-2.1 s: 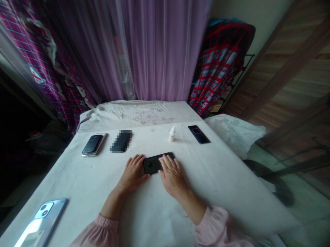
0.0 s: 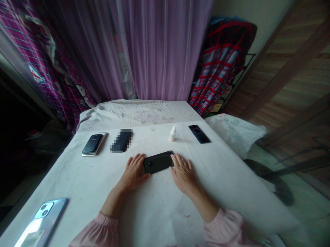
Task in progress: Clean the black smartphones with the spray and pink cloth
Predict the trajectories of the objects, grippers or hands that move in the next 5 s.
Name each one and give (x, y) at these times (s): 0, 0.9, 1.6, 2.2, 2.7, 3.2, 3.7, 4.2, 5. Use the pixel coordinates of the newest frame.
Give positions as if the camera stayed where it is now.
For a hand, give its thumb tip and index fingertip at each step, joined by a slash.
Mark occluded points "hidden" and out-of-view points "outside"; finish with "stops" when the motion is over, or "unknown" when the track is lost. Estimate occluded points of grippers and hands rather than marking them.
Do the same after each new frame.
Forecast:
pink cloth: (173, 158) (154, 157) (159, 158) (163, 158) (173, 163) (156, 169) (177, 164) (172, 158) hidden
right hand: (172, 168)/(172, 156) (150, 167)/(150, 156) (158, 166)/(158, 155) (159, 167)/(157, 157) (173, 175)/(170, 162) (155, 184)/(149, 170) (178, 174)/(172, 162) (172, 159)/(170, 151) (150, 162)/(150, 155)

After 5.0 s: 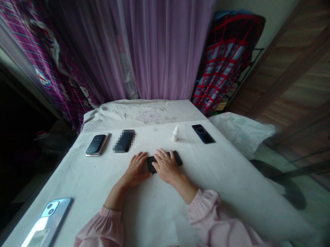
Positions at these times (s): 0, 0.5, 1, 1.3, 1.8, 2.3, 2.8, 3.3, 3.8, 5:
black smartphone: (164, 162) (164, 163) (163, 165) (163, 168) (166, 169) (159, 166) (153, 169) (153, 170) (154, 168) (153, 173)
pink cloth: hidden hidden hidden hidden (179, 173) (172, 167) (178, 161) (166, 164) (167, 164) (151, 162)
left hand: (149, 174)/(149, 157) (148, 170)/(150, 156) (152, 166)/(152, 158) (152, 167)/(152, 158) (152, 162)/(151, 159) (170, 181)/(154, 162) (148, 182)/(145, 162) (153, 180)/(145, 164) (153, 179)/(147, 163) (146, 175)/(139, 162)
right hand: (153, 162)/(153, 155) (174, 161)/(171, 155) (167, 161)/(164, 157) (155, 156)/(153, 152) (180, 177)/(176, 168) (174, 164)/(170, 157) (183, 158)/(177, 152) (169, 167)/(162, 162) (170, 168)/(163, 162) (152, 163)/(145, 162)

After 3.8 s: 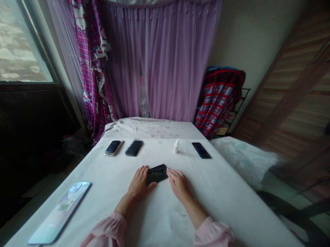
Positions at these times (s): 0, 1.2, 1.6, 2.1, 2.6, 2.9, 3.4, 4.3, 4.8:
pink cloth: (168, 171) (155, 167) (155, 168) (152, 166) (185, 181) (185, 176) (183, 178) (165, 174) (156, 158)
left hand: (154, 183)/(151, 168) (149, 178)/(145, 165) (150, 179)/(147, 167) (150, 179)/(148, 167) (152, 180)/(150, 166) (157, 186)/(161, 169) (151, 182)/(152, 167) (156, 188)/(158, 177) (156, 187)/(158, 177)
right hand: (170, 174)/(165, 169) (155, 168)/(150, 167) (156, 168)/(150, 167) (153, 166)/(148, 165) (185, 178)/(180, 176) (184, 173)/(182, 171) (182, 175)/(179, 173) (166, 172)/(160, 172) (155, 156)/(152, 156)

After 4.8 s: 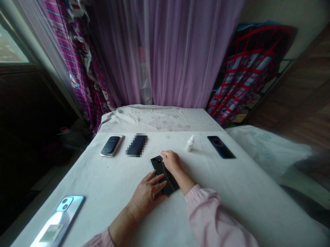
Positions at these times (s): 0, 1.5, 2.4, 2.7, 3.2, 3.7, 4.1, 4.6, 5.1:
black smartphone: (163, 175) (173, 181) (177, 183) (178, 183) (175, 182) (176, 182) (176, 181) (178, 181) (177, 178)
pink cloth: (163, 157) (190, 175) (173, 162) (172, 162) (183, 179) (179, 172) (183, 179) (212, 200) (217, 197)
left hand: (166, 197)/(168, 183) (167, 203)/(167, 183) (184, 212)/(179, 181) (184, 212)/(178, 181) (178, 207)/(179, 182) (175, 207)/(179, 182) (175, 207)/(178, 182) (167, 186)/(181, 173) (168, 185)/(172, 165)
right hand: (162, 154)/(159, 154) (189, 171)/(185, 165) (171, 161)/(167, 162) (170, 161)/(166, 161) (185, 178)/(179, 174) (181, 170)/(175, 169) (185, 177)/(178, 173) (209, 194)/(202, 186) (220, 192)/(212, 185)

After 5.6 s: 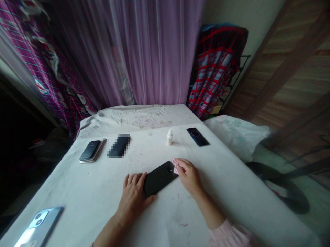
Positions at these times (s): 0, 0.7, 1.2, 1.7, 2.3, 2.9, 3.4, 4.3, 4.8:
pink cloth: (176, 167) (162, 169) (155, 170) (168, 162) (169, 163) (169, 177) (172, 175) (177, 177) (173, 168)
right hand: (179, 164)/(173, 159) (164, 174)/(158, 166) (158, 173)/(152, 166) (169, 162)/(165, 156) (169, 160)/(167, 157) (174, 184)/(168, 172) (172, 181)/(165, 170) (176, 182)/(171, 171) (175, 169)/(170, 162)

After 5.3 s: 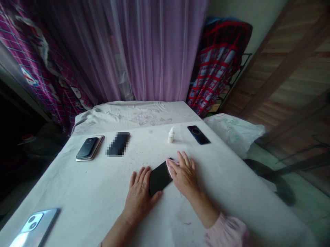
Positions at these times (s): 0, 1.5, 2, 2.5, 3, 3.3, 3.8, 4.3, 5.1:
black smartphone: (161, 177) (161, 177) (161, 177) (162, 176) (161, 176) (163, 175) (162, 175) (155, 170) (152, 177)
pink cloth: (172, 165) (181, 175) (185, 176) (164, 193) (182, 168) (177, 172) (168, 162) (163, 172) (164, 162)
left hand: (157, 190)/(153, 171) (153, 195)/(148, 175) (153, 194)/(148, 175) (152, 193)/(148, 175) (152, 193)/(148, 173) (165, 188)/(154, 166) (160, 185)/(155, 166) (162, 183)/(147, 163) (152, 193)/(146, 165)
right hand: (171, 166)/(167, 160) (181, 184)/(175, 170) (184, 185)/(180, 171) (162, 212)/(157, 193) (185, 168)/(178, 165) (179, 168)/(174, 163) (170, 160)/(164, 161) (166, 175)/(159, 175) (165, 160)/(160, 160)

